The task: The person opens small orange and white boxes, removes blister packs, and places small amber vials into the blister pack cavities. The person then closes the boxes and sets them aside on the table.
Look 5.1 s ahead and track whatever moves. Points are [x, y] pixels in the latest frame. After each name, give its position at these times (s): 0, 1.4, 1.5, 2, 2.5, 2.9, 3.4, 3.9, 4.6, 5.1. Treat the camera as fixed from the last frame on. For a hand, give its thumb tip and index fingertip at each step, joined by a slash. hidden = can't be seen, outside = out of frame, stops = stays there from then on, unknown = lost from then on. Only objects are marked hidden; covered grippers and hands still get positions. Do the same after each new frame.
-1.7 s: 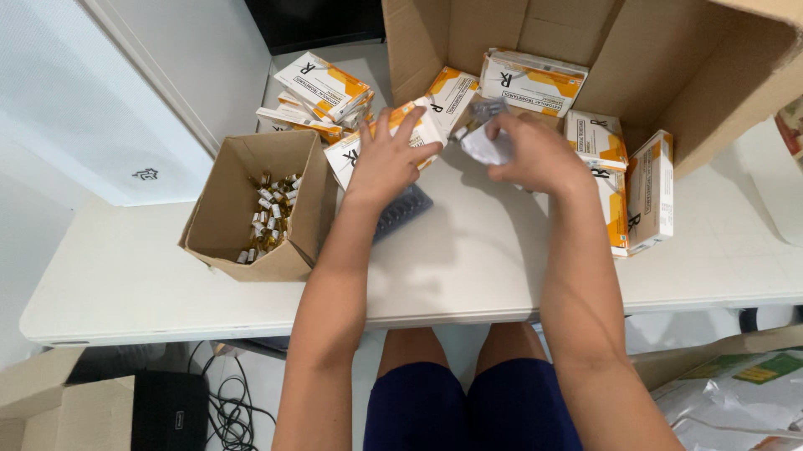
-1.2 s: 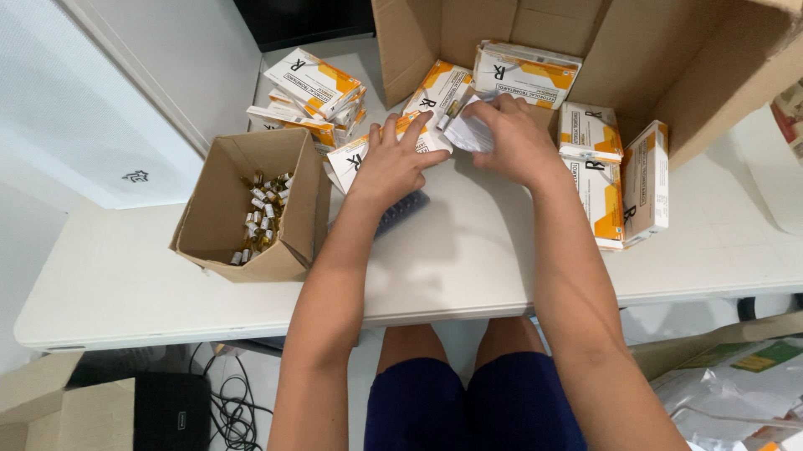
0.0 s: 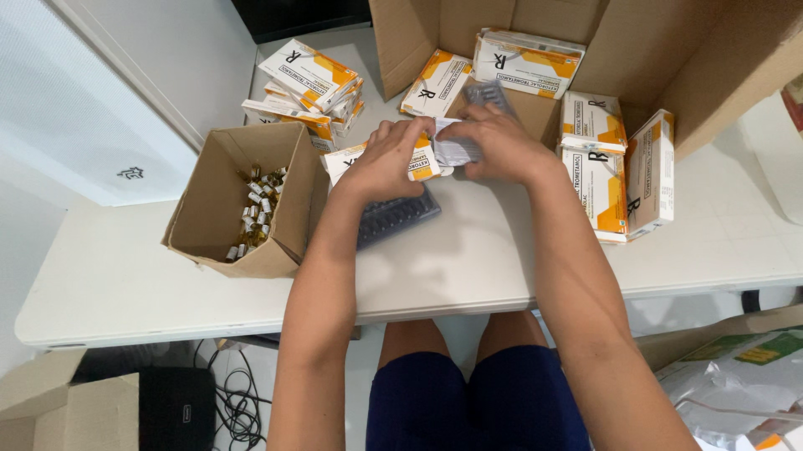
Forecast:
orange and white medicine box: [379, 163] [372, 161] [373, 162] [376, 156] [387, 144] [395, 120] [418, 120] stops
filled vial tray with paper leaflet: [455, 143] [442, 158] [442, 156] [449, 135] [443, 111] [429, 87] [433, 100] [435, 101] [426, 104] [425, 100]
left hand: [415, 191]/[429, 134] [405, 191]/[420, 140] [406, 190]/[417, 137] [414, 181]/[418, 127] [428, 161]/[422, 100] [432, 137]/[413, 89] [462, 142]/[403, 90] [460, 142]/[407, 90] [450, 133]/[397, 88] [456, 140]/[399, 87]
right hand: [470, 177]/[442, 138] [455, 190]/[424, 145] [458, 187]/[421, 142] [452, 134]/[465, 84] [449, 113]/[457, 114] [440, 105]/[442, 101] [436, 114]/[443, 107] [439, 116]/[450, 112] [432, 127]/[437, 123] [436, 119]/[439, 113]

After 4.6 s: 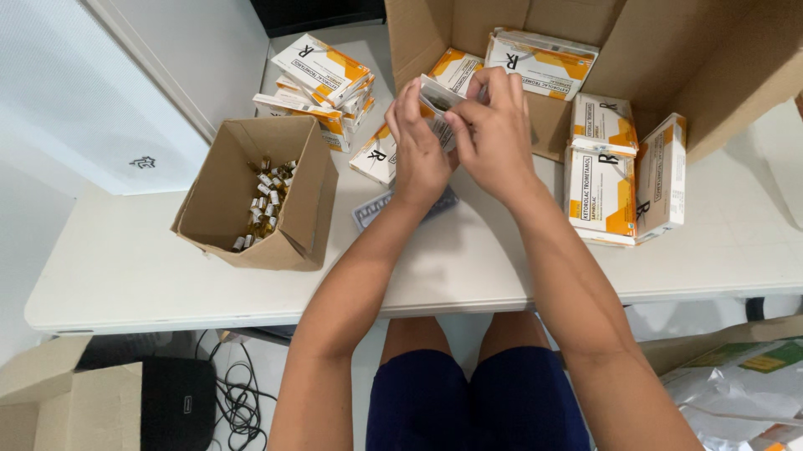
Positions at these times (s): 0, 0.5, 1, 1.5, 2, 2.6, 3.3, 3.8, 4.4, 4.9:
orange and white medicine box: [433, 115] [434, 115] [433, 113] [438, 115] [431, 111] [434, 112] [404, 116] [400, 121] [434, 108] [438, 109]
left hand: [463, 129]/[413, 80] [469, 136]/[415, 79] [456, 127]/[412, 78] [452, 126]/[415, 78] [457, 123]/[398, 71] [466, 135]/[409, 74] [430, 127]/[438, 73] [430, 137]/[447, 87] [454, 139]/[414, 65] [459, 143]/[418, 72]
right hand: [447, 121]/[451, 118] [451, 114]/[455, 107] [442, 125]/[445, 118] [450, 133]/[449, 128] [442, 115]/[448, 107] [452, 118]/[454, 110] [468, 113]/[473, 112] [463, 124]/[464, 118] [460, 115]/[468, 86] [457, 110]/[457, 95]

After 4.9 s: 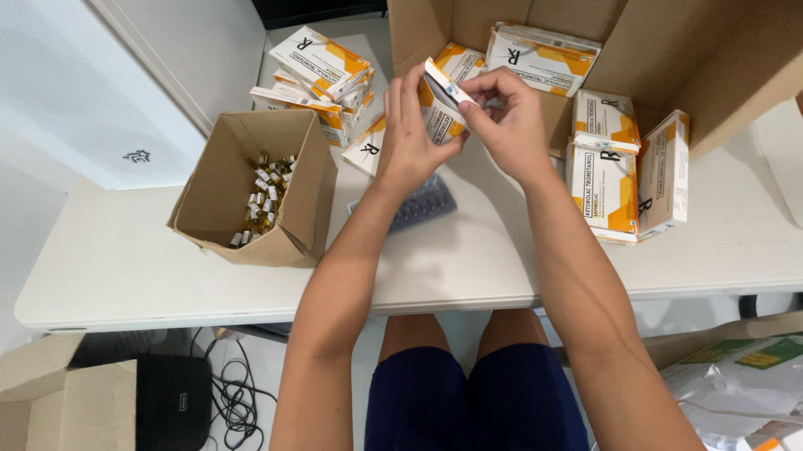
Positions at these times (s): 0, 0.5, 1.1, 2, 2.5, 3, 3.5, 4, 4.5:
orange and white medicine box: [442, 103] [435, 105] [436, 107] [400, 78] [313, 34] [321, 45] stops
clear plastic blister tray: hidden hidden [522, 109] [522, 109] [522, 109] [515, 104] [508, 99] [481, 102] [412, 86]
grey translucent blister tray stack: hidden hidden [522, 110] [522, 110] [522, 110] [515, 105] [508, 100] [481, 103] [412, 86]
left hand: [463, 138]/[422, 64] [461, 135]/[417, 62] [455, 133]/[434, 70] [455, 93]/[473, 56] [343, 48]/[348, 31] [420, 124]/[420, 98] [446, 142]/[435, 119] [449, 124]/[438, 124] [418, 98]/[418, 79]
right hand: [461, 104]/[461, 89] [458, 112]/[455, 107] [448, 114]/[457, 104] [483, 85]/[474, 68] [446, 114]/[449, 98] [498, 104]/[502, 89] [493, 128]/[522, 92] [494, 118]/[509, 91] [437, 131]/[438, 103]

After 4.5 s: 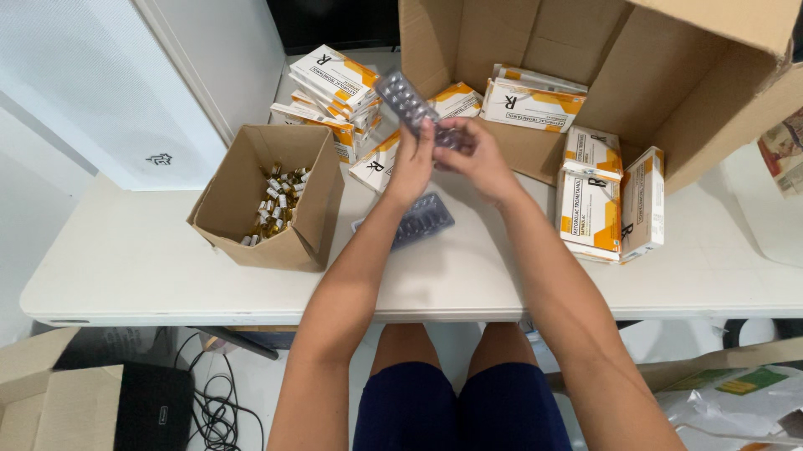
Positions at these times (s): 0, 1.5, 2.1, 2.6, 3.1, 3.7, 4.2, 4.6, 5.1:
clear plastic blister tray: [418, 110] [419, 117] [511, 79] [401, 126] [414, 119] [415, 120] [430, 114] [430, 115] [418, 111]
grey translucent blister tray stack: [418, 110] [418, 117] [402, 120] [399, 132] [438, 167] stops
small amber vial: hidden hidden hidden hidden hidden [257, 165] [395, 143] [386, 137] hidden
left hand: [423, 121]/[423, 106] [415, 117]/[423, 117] [398, 111]/[407, 116] [399, 105]/[411, 108] [413, 118]/[423, 111] [409, 129]/[405, 92] [380, 115]/[402, 102] [382, 117]/[402, 105] [389, 113]/[400, 98]
right hand: [438, 150]/[440, 127] [430, 150]/[428, 153] [528, 104]/[522, 104] [406, 140]/[407, 132] [279, 224]/[263, 200] [269, 162]/[264, 157] [405, 150]/[405, 141] [394, 162]/[393, 151] [303, 169]/[293, 152]

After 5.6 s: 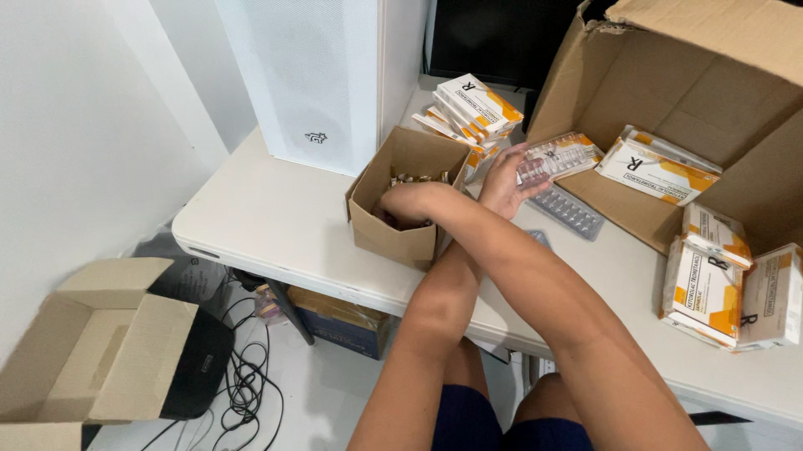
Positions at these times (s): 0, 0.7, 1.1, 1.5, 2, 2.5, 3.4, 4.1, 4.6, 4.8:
clear plastic blister tray: [552, 159] [566, 159] [556, 175] [567, 162] [553, 166] [557, 168] [554, 180] [556, 172] [547, 170] [548, 169]
small amber vial: hidden hidden [525, 182] hidden hidden hidden [523, 174] [514, 170] stops
small amber vial: hidden [458, 155] [538, 177] hidden hidden hidden [528, 175] [519, 170] stops
small amber vial: hidden hidden hidden hidden hidden hidden [542, 176] [529, 171] [521, 168] [523, 166]
left hand: [519, 152]/[527, 146] [522, 156]/[526, 147] [531, 165]/[540, 153] [533, 163]/[538, 154] [527, 169]/[523, 158] [528, 169]/[526, 158] [542, 184]/[534, 166] [519, 165]/[520, 156] [528, 176]/[519, 158] [530, 175]/[520, 156]
right hand: [399, 232]/[385, 227] [470, 158]/[463, 150] [547, 171]/[536, 163] [519, 155]/[511, 148] [402, 219]/[404, 220] [405, 233]/[405, 235] [556, 176]/[553, 174] [466, 175]/[468, 165] [423, 192]/[417, 191] [425, 181]/[421, 181]

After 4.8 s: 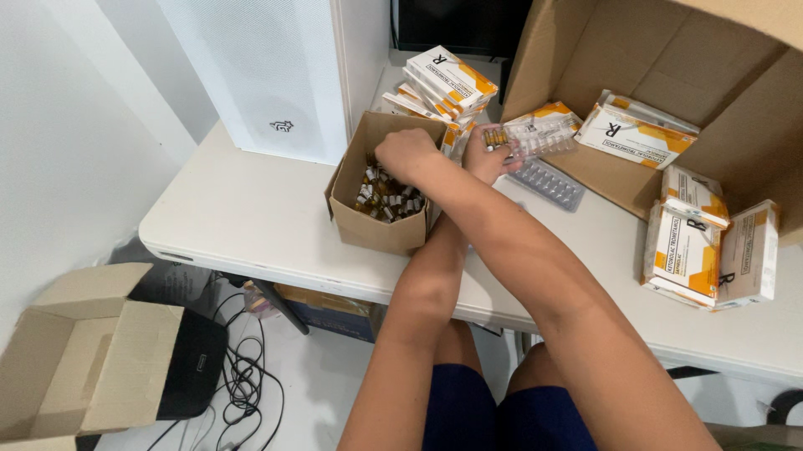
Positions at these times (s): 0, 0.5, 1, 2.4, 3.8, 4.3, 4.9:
clear plastic blister tray: [528, 139] [513, 138] [523, 146] [529, 145] [501, 128] [510, 139] [507, 139]
small amber vial: [488, 139] [490, 141] [491, 143] [489, 142] [475, 119] [478, 124] [482, 121]
small amber vial: [494, 139] [496, 141] [498, 144] [497, 143] [483, 124] stops
small amber vial: [502, 138] [503, 141] [504, 144] [504, 143] [489, 128] stops
small amber vial: hidden [470, 115] [517, 145] [512, 143] [495, 131] stops
left hand: [510, 147]/[499, 128] [505, 142]/[494, 124] [522, 165]/[506, 132] [517, 156]/[500, 129] [506, 134]/[502, 123] [509, 141]/[498, 130] [504, 134]/[490, 122]
right hand: [401, 163]/[397, 163] [484, 105]/[479, 101] [525, 148]/[526, 136] [398, 203]/[394, 202] [526, 129]/[531, 112] [387, 200]/[385, 199] [453, 137]/[446, 126]

